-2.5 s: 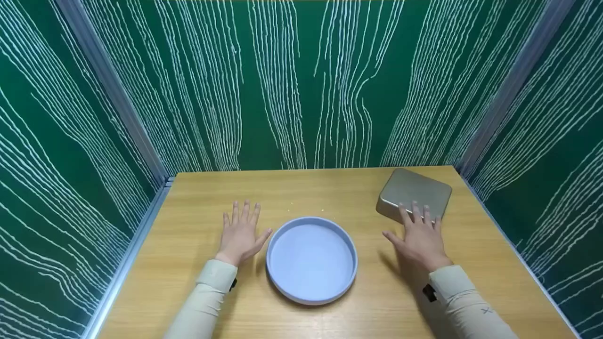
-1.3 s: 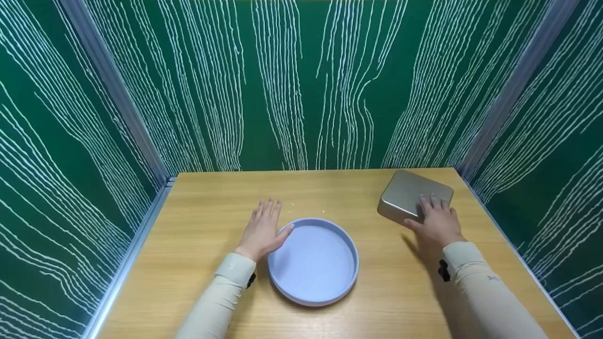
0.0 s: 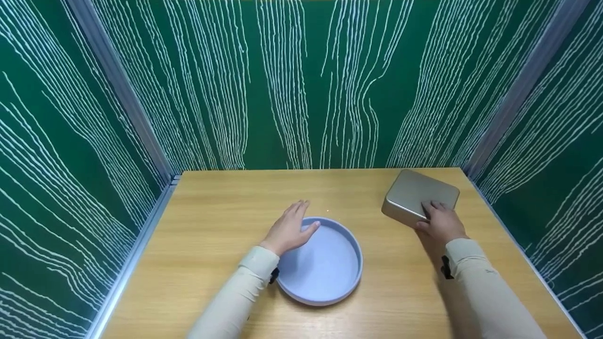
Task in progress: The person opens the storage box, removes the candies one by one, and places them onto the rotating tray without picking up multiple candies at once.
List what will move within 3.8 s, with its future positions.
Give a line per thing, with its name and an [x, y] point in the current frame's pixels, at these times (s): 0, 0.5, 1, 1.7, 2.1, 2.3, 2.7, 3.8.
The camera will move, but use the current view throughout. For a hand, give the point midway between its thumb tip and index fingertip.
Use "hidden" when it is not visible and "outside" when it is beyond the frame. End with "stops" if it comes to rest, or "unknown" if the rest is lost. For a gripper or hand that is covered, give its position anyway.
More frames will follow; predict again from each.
square metal tin box base: [417, 206] [416, 210] [413, 216] [410, 224] [409, 229] [407, 231] [404, 237] [403, 246]
square metal tin lid: [422, 196] [421, 199] [417, 205] [414, 212] [413, 217] [411, 220] [408, 225] [406, 233]
left hand: [326, 210] [336, 209] [348, 211] [358, 212] [367, 214] [370, 215] [376, 219] [385, 234]
right hand: [432, 210] [430, 215] [428, 220] [426, 230] [425, 236] [423, 240] [421, 245] [416, 255]

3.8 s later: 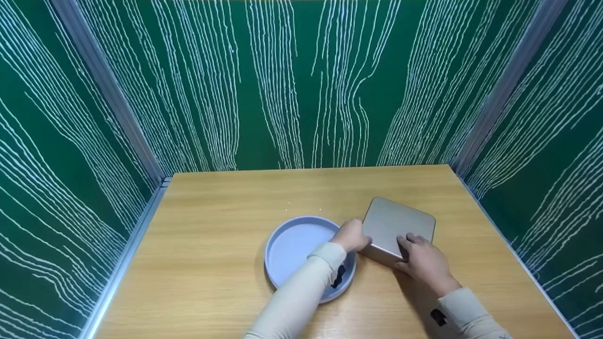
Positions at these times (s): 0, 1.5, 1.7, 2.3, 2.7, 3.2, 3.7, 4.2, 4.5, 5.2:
square metal tin box base: [396, 242] [396, 244] [396, 244] [398, 251] [398, 255] [400, 257] [400, 257] [397, 258] [393, 258] [391, 258]
square metal tin lid: [399, 229] [398, 232] [397, 232] [400, 239] [400, 243] [401, 244] [401, 245] [398, 247] [394, 247] [392, 246]
left hand: [378, 231] [379, 235] [379, 236] [381, 244] [380, 247] [379, 249] [378, 250] [375, 250] stops
right hand: [409, 250] [421, 212] [422, 214] [426, 224] [427, 230] [428, 233] [429, 234] [427, 235] [424, 237] [422, 233]

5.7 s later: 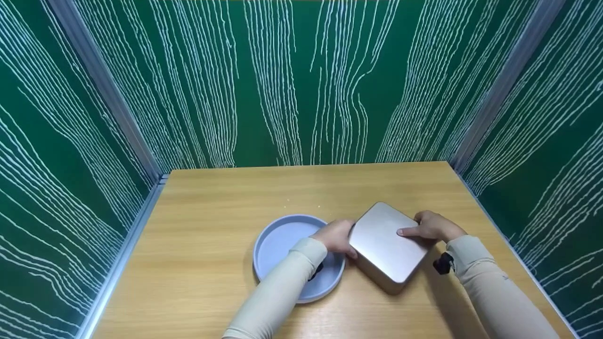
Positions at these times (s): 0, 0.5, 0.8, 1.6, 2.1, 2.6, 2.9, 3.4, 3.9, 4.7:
square metal tin lid: [390, 242] [387, 235] [386, 231] [390, 211] [399, 192] [418, 180] [428, 180] [436, 192] [435, 203] [434, 211]
left hand: [370, 242] [368, 232] [366, 228] [359, 212] [357, 216] [367, 227] [372, 239] [374, 253] stops
right hand: [419, 226] [415, 221] [415, 215] [423, 200] [436, 189] [451, 181] [459, 181] [465, 191] [467, 205] [474, 220]

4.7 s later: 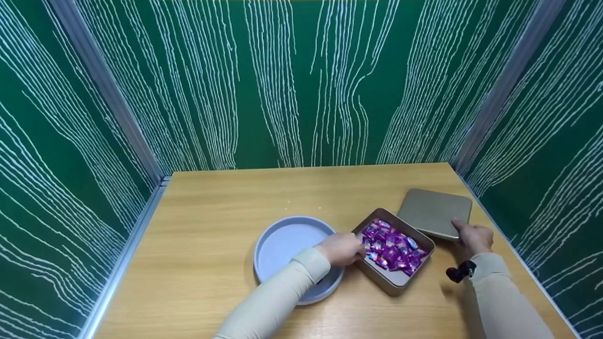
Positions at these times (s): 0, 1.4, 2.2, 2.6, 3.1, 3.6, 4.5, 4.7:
left hand: [372, 257] [372, 257] [372, 250] [358, 239] [331, 229] [303, 222] [281, 232] [280, 231]
right hand: [475, 222] [466, 237] [455, 217] [441, 208] [421, 207] [408, 222] [402, 250] [403, 253]

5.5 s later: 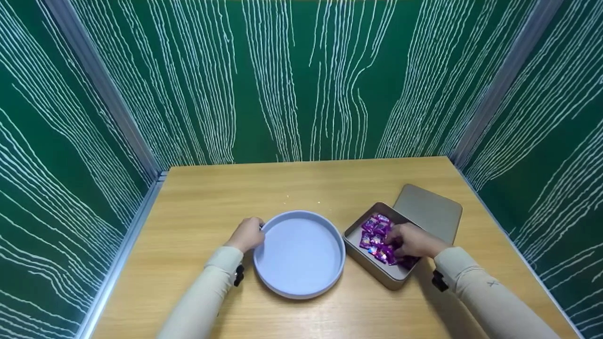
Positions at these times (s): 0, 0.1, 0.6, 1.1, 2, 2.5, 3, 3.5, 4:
purple wrapped candy: hidden hidden [392, 245] [390, 238] [371, 220] [349, 218] [323, 228] [306, 242] [300, 254]
right hand: [401, 248] [401, 249] [402, 248] [401, 238] [384, 220] [360, 220] [335, 229] [319, 243] [313, 254]

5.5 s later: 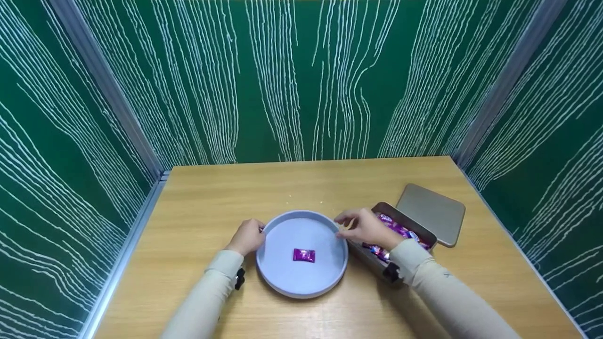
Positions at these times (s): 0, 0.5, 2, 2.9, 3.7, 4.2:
purple wrapped candy: hidden hidden [368, 241] [369, 240] [365, 221] [347, 219]
right hand: [347, 228] [371, 223] [377, 238] [379, 239] [374, 221] [358, 218]

